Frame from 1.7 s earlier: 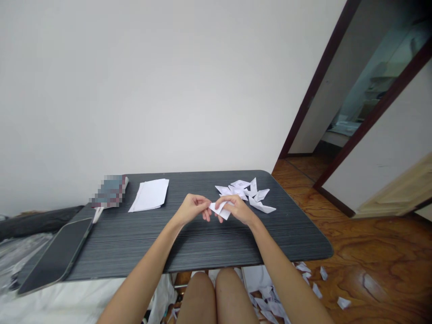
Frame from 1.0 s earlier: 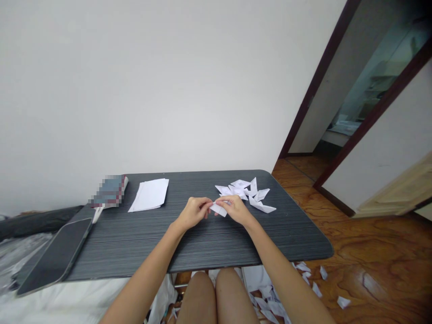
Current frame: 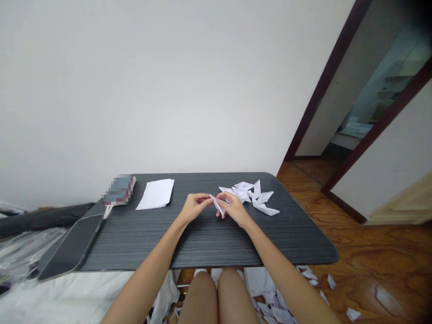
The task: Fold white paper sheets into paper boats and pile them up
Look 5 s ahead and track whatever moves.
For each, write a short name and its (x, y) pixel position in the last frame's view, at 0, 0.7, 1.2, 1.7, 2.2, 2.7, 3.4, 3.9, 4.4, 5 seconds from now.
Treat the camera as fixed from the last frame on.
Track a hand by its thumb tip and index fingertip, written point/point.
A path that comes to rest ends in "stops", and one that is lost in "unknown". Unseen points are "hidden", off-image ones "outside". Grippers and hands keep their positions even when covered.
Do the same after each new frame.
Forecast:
white folded paper boat: (217, 205) (217, 208) (214, 216) (217, 210) (215, 211) (213, 211) (214, 203) (213, 208) stops
left hand: (213, 201)/(216, 199) (214, 201)/(213, 202) (215, 217)/(216, 213) unknown
right hand: (218, 200)/(217, 199) (216, 201)/(218, 202) (218, 209)/(214, 209) (216, 216)/(212, 213) (219, 208)/(216, 212) (221, 207)/(221, 210) (223, 200)/(219, 200) (221, 209)/(218, 210) (221, 206)/(220, 211) (223, 210)/(215, 211)

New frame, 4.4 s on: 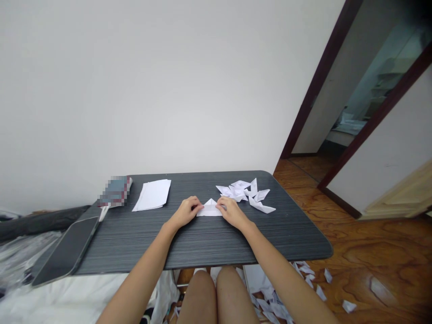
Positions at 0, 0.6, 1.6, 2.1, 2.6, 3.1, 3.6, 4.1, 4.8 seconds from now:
white folded paper boat: (210, 209) (211, 209) (208, 207) (208, 207) (208, 208) (208, 211) (206, 212) (205, 207) (204, 195)
left hand: (203, 206)/(202, 210) (200, 211)/(209, 214) (208, 208)/(203, 200) (202, 208)/(205, 209) (200, 210)/(200, 209) (197, 215)/(204, 218) (196, 222)/(201, 221) (188, 211)/(190, 207) (198, 196)/(203, 197)
right hand: (217, 206)/(217, 210) (220, 209)/(212, 211) (211, 207)/(214, 202) (214, 207)/(213, 209) (215, 209)/(214, 210) (221, 214)/(213, 215) (211, 213)/(212, 206) (212, 207)/(212, 208) (214, 198)/(211, 196)

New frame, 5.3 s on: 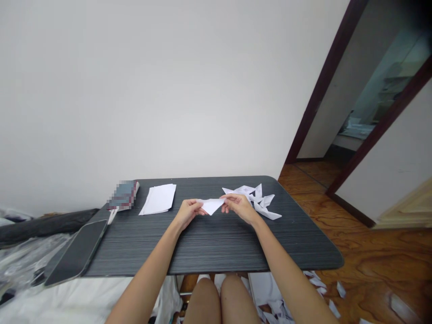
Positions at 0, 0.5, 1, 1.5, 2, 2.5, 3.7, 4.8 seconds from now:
white folded paper boat: (212, 205) (215, 207) (216, 197) (214, 197) (214, 201) (214, 205) (215, 202) (214, 201)
left hand: (204, 204)/(207, 204) (207, 204)/(206, 202) (204, 201)/(206, 200) (206, 201)/(205, 200) (202, 202)/(205, 203) (204, 205)/(203, 211) (214, 208)/(217, 206) (209, 200)/(210, 198)
right hand: (224, 202)/(220, 200) (224, 201)/(222, 201) (227, 196)/(225, 198) (225, 195)/(228, 197) (222, 200)/(224, 201) (224, 202)/(226, 206) (214, 204)/(213, 206) (218, 201)/(215, 198)

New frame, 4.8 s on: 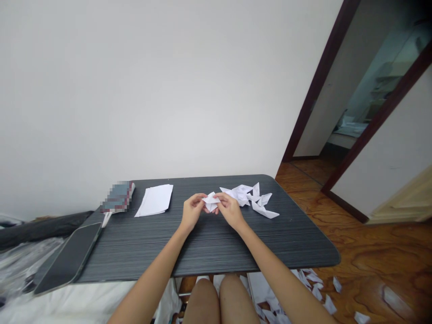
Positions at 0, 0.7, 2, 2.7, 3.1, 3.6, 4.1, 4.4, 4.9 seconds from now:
white folded paper boat: (211, 202) (215, 210) (213, 213) (212, 212) (212, 211) (211, 212) (211, 211) (212, 212) (210, 215)
left hand: (206, 200)/(208, 198) (216, 211)/(212, 199) (209, 214)/(212, 215) (206, 211)/(209, 214) (205, 210)/(207, 213) (204, 208)/(203, 212) (202, 210)/(204, 208) (206, 213)/(213, 215) (205, 217)/(208, 213)
right hand: (215, 201)/(213, 198) (215, 203)/(214, 202) (218, 215)/(214, 215) (220, 210)/(217, 212) (218, 209)/(217, 212) (217, 211)/(219, 210) (217, 210)/(219, 207) (217, 210)/(211, 207) (217, 218)/(212, 212)

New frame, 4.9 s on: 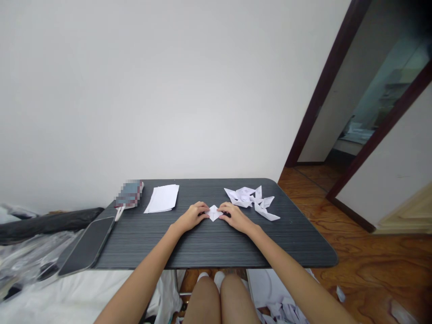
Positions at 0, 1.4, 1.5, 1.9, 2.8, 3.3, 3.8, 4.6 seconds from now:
white folded paper boat: (214, 213) (213, 206) (212, 208) (212, 208) (212, 208) (213, 207) (211, 201) (208, 201)
left hand: (209, 216)/(212, 211) (210, 207)/(211, 207) (210, 211)/(211, 211) (208, 210)/(208, 210) (207, 207)/(206, 205) (211, 209)/(211, 210) (210, 203)/(210, 201) (205, 201)/(206, 198)
right hand: (220, 216)/(216, 211) (218, 206)/(215, 207) (218, 209)/(215, 211) (217, 208)/(216, 211) (217, 208)/(215, 206) (215, 210)/(213, 204) (211, 201)/(211, 204) (211, 200)/(209, 198)

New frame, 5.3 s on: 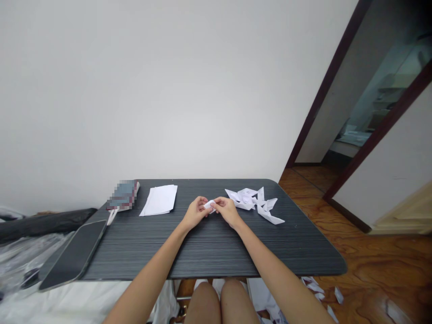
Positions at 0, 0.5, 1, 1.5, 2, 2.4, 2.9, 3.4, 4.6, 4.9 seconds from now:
left hand: (213, 209)/(209, 204) (216, 213)/(216, 221) (209, 205)/(210, 200) (207, 204)/(209, 205) (211, 214)/(214, 207) (212, 216)/(215, 209) (209, 212)/(211, 211) (209, 209)/(210, 200) (210, 212)/(213, 211) (205, 206)/(208, 200)
right hand: (212, 204)/(212, 203) (213, 201)/(211, 207) (210, 206)/(207, 204) (210, 205)/(209, 205) (218, 200)/(216, 201) (220, 203)/(215, 205) (218, 210)/(218, 211) (216, 209)/(221, 209) (212, 212)/(211, 215) (216, 206)/(213, 214)

